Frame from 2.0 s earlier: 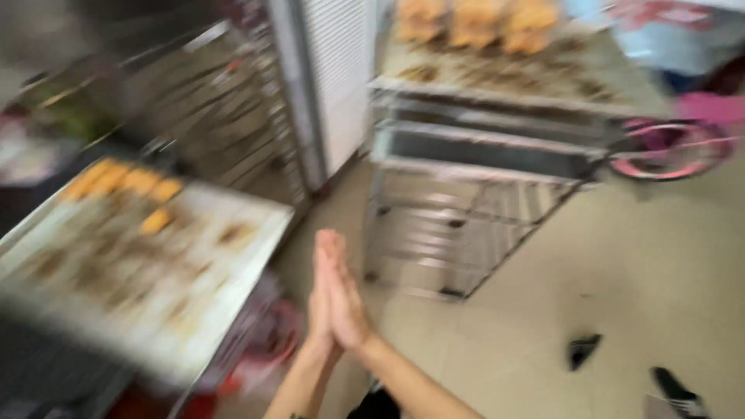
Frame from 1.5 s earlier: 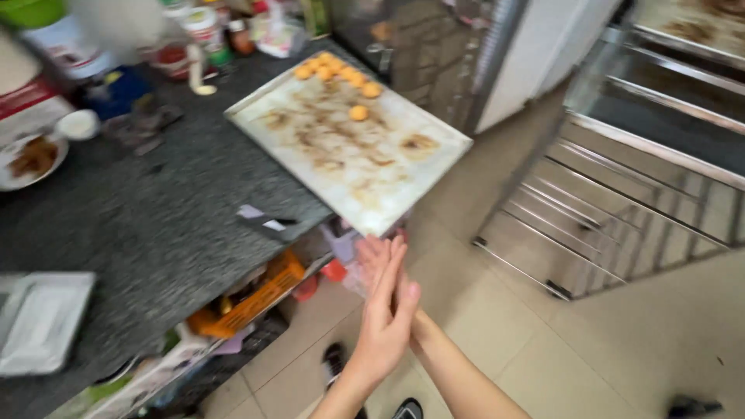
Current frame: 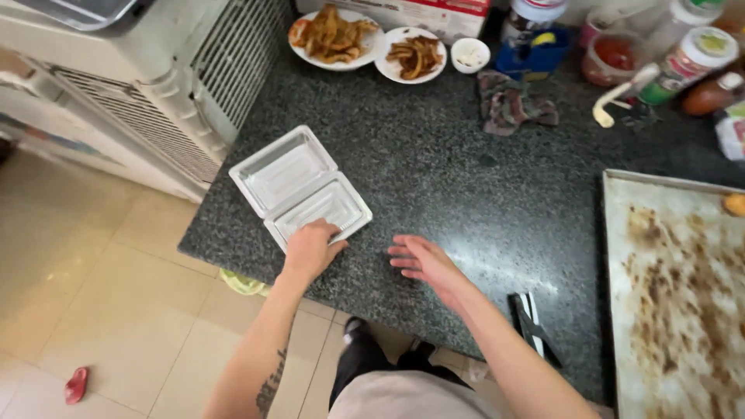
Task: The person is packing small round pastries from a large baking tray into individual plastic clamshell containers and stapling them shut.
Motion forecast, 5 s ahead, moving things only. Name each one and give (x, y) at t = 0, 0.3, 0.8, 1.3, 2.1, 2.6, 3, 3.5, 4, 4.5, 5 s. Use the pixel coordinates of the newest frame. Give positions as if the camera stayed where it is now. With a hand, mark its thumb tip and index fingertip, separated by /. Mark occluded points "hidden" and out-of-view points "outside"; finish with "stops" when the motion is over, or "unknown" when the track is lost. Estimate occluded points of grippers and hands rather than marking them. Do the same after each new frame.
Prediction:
clear plastic clamshell container: (300, 192) (305, 192) (297, 190) (306, 127) (485, 255) (494, 259) stops
black and silver stapler: (533, 327) (533, 327) (533, 327) (533, 327) (557, 310) (568, 304) stops
round golden pastry: (739, 202) (739, 202) (739, 202) (739, 202) (739, 202) (739, 202) (739, 202) (744, 203) (677, 228) (573, 210) (467, 237)
round golden pastry: outside outside outside outside outside outside outside outside (741, 294) (611, 250) (497, 244)
left hand: (345, 243)/(339, 234) (345, 239)/(341, 236) (301, 195)/(310, 193) (277, 125)/(278, 117) (452, 302)/(482, 308) (577, 308)/(577, 296) (731, 250)/(734, 237) (742, 219)/outside (687, 236)/(695, 223) (593, 217)/(602, 189) (478, 243)/(482, 231)
right hand: (409, 238)/(396, 240) (394, 227)/(382, 230) (326, 247)/(325, 227) (323, 246)/(325, 219) (546, 324)/(574, 318) (728, 315)/outside outside outside (735, 289)/outside (610, 247)/(624, 239) (495, 248)/(504, 235)

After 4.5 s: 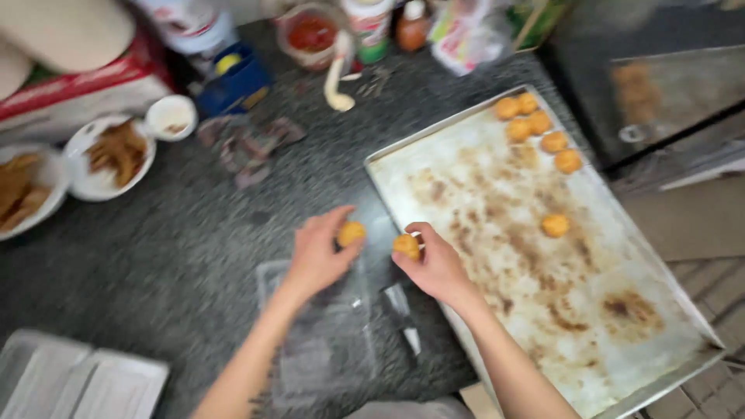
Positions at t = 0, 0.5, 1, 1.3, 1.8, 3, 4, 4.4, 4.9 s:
round golden pastry: (350, 234) (289, 308) stops
round golden pastry: (406, 247) (316, 301) (309, 311) (312, 310) stops
round golden pastry: (554, 142) (554, 142) (554, 142) (554, 142) (554, 142) (465, 199) (289, 283) stops
round golden pastry: (568, 161) (568, 161) (568, 161) (568, 161) (567, 159) (515, 195) (341, 302) stops
left hand: (360, 243)/(353, 207) (290, 323)/(290, 303) (288, 317)/(292, 289) (378, 272)/(384, 253) (507, 189)/(513, 173) (468, 211)/(465, 183) (291, 295)/(281, 282) (321, 276)/(318, 262) (352, 306)/(347, 284)
right hand: (394, 257)/(408, 231) (304, 321)/(312, 293) (305, 316)/(313, 281) (462, 249)/(480, 235) (556, 174)/(581, 151) (508, 196)/(525, 183) (335, 320)/(337, 294) (427, 241)/(435, 225) (514, 136)/(530, 112)

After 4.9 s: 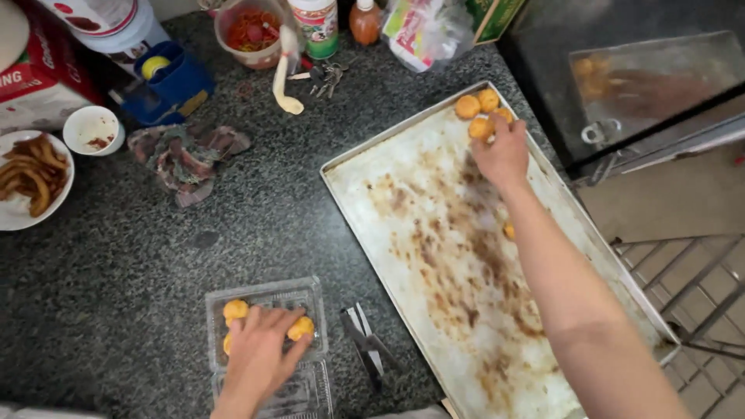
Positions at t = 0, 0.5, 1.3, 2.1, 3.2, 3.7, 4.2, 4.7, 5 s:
round golden pastry: (481, 128) (460, 152) (273, 314) (266, 312) stops
round golden pastry: (502, 118) (502, 118) (502, 118) (502, 118) hidden (443, 214) (321, 310) (277, 325) (281, 319)
round golden pastry: (510, 230) (510, 230) (510, 230) (510, 230) (507, 236) (475, 251) (346, 303) (308, 314) (309, 311)
left hand: (309, 337)/(304, 311) (291, 322)/(282, 303) (230, 355)/(227, 335) (207, 324)/(198, 303) (486, 138)/(491, 125) (446, 229)/(439, 189) (326, 328)/(316, 289) (279, 343)/(273, 306) (282, 338)/(279, 300)
right hand: (475, 140)/(490, 113) (450, 157)/(472, 143) (254, 332)/(275, 305) (414, 252)/(430, 237) (498, 245)/(506, 223) (465, 261)/(477, 240) (336, 328)/(342, 285) (300, 342)/(304, 298) (298, 339)/(304, 294)

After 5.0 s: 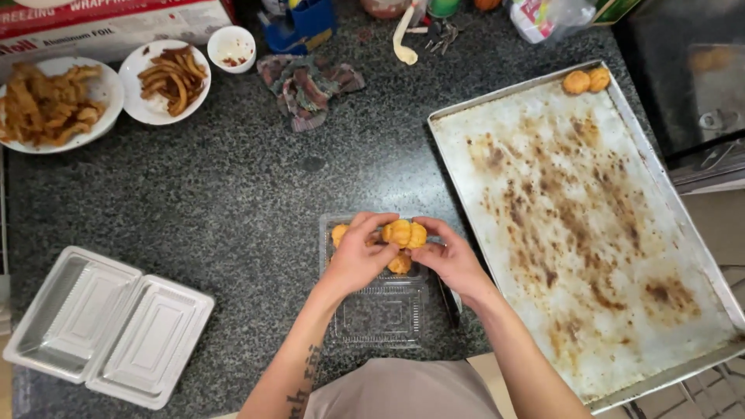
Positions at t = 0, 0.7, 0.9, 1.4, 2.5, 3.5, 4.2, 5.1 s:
clear plastic clamshell container: (372, 279) (372, 279) (372, 279) (372, 279) (315, 345) (352, 341) (352, 342) (365, 311)
black and silver stapler: (451, 303) (451, 303) (451, 303) (448, 278) (426, 366) (382, 383) (378, 381) (411, 401)
round golden pastry: (344, 263) (344, 263) (344, 263) (344, 263) (318, 306) (357, 301) (358, 301) (335, 288)
round golden pastry: (374, 262) (374, 262) (374, 262) (374, 262) (304, 335) hidden hidden (349, 313)
round golden pastry: (340, 234) (340, 234) (340, 234) (340, 234) (344, 313) (377, 318) (376, 319) (362, 273)
round golden pastry: (399, 263) (399, 263) (399, 263) (399, 263) (297, 349) hidden hidden (366, 334)
round golden pastry: (367, 235) (367, 235) (367, 235) (367, 235) (334, 336) (360, 336) (359, 336) (372, 295)
round golden pastry: (398, 233) (391, 234) (387, 236) (390, 239) (316, 377) hidden hidden (379, 330)
round golden pastry: (417, 235) (408, 234) (404, 235) (406, 235) (316, 378) hidden hidden (394, 331)
left hand: (397, 249)/(397, 217) (382, 247)/(387, 204) (378, 249)/(386, 211) (387, 322)/(387, 313) (309, 354)/(298, 322) (348, 364)/(357, 329) (349, 365)/(357, 330) (357, 380)/(352, 379)
right hand: (409, 254)/(416, 218) (410, 248)/(407, 223) (409, 250)/(408, 226) (445, 281)/(460, 258) (449, 356)/(405, 360) (389, 384)/(392, 411) (382, 385)/(388, 410) (419, 400)/outside

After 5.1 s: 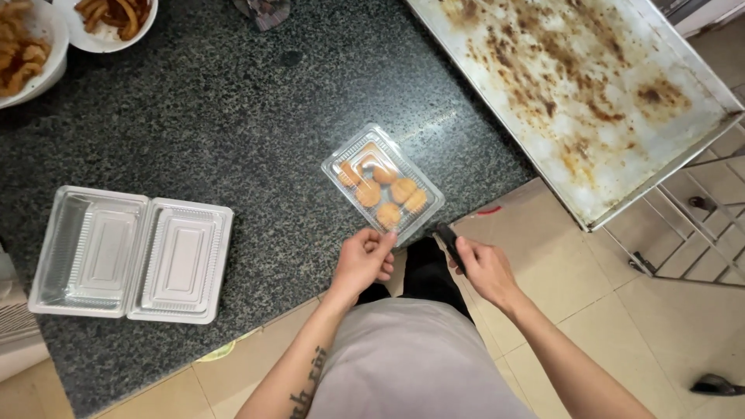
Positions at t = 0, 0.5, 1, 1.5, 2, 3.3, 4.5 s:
clear plastic clamshell container: (383, 185) (382, 182) (381, 181) (377, 190) (342, 223) (334, 231) (334, 234)
black and silver stapler: (451, 247) (427, 249) (421, 247) (450, 252) (448, 240) (411, 247) (428, 178)
round golden pastry: (348, 175) (348, 174) (348, 173) (351, 168) (368, 199) hidden (372, 231)
round golden pastry: (368, 193) (368, 192) (367, 191) (362, 191) (347, 210) hidden (345, 220)
round golden pastry: (370, 155) (369, 153) (369, 154) (381, 159) (376, 227) (360, 256) (358, 259)
round golden pastry: (389, 215) (389, 213) (389, 213) (371, 220) hidden (320, 205) (315, 208)
round golden pastry: (385, 172) (384, 171) (383, 171) (386, 180) (352, 233) (342, 250) (339, 248)
round golden pastry: (403, 190) (402, 187) (403, 186) (396, 203) (329, 242) (312, 234) (313, 238)
round golden pastry: (416, 200) (415, 198) (415, 197) (400, 218) (313, 249) (298, 230) (298, 233)
left hand: (395, 235)/(389, 245) (397, 239)/(398, 243) (397, 238)/(398, 243) (367, 248)/(366, 254) (351, 182)/(349, 175) (398, 217)/(395, 225) (321, 256)/(320, 268)
right hand: (459, 235)/(456, 268) (435, 242)/(438, 272) (430, 240)/(435, 274) (459, 242)/(452, 272) (457, 225)/(448, 265) (417, 242)/(431, 266) (376, 206)/(380, 193)

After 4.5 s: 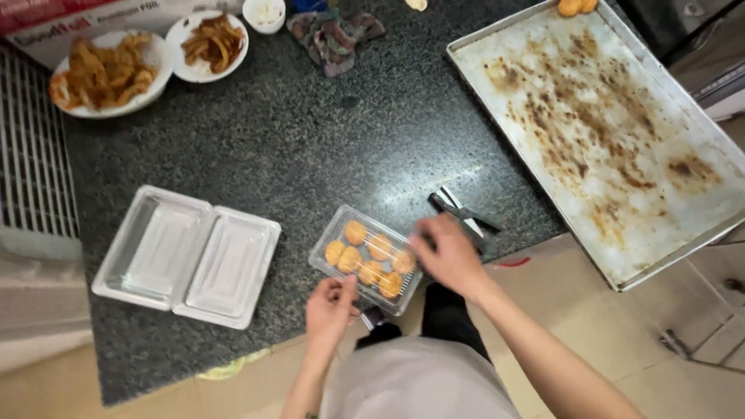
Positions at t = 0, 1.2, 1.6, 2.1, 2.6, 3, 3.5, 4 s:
clear plastic clamshell container: (368, 258) outside outside outside outside outside outside outside
round golden pastry: (403, 261) outside outside outside outside outside outside hidden
round golden pastry: (380, 247) outside outside outside outside outside outside hidden
round golden pastry: (390, 284) outside outside hidden outside outside outside hidden
round golden pastry: (355, 232) outside outside outside outside outside outside hidden
round golden pastry: (370, 272) outside outside outside outside outside outside hidden
round golden pastry: (348, 260) outside outside outside outside outside outside hidden
round golden pastry: (335, 253) outside outside outside outside outside outside hidden
left hand: (353, 278)/(350, 290) outside outside outside outside outside outside outside
right hand: (411, 237)/(415, 227) outside outside outside outside outside outside outside

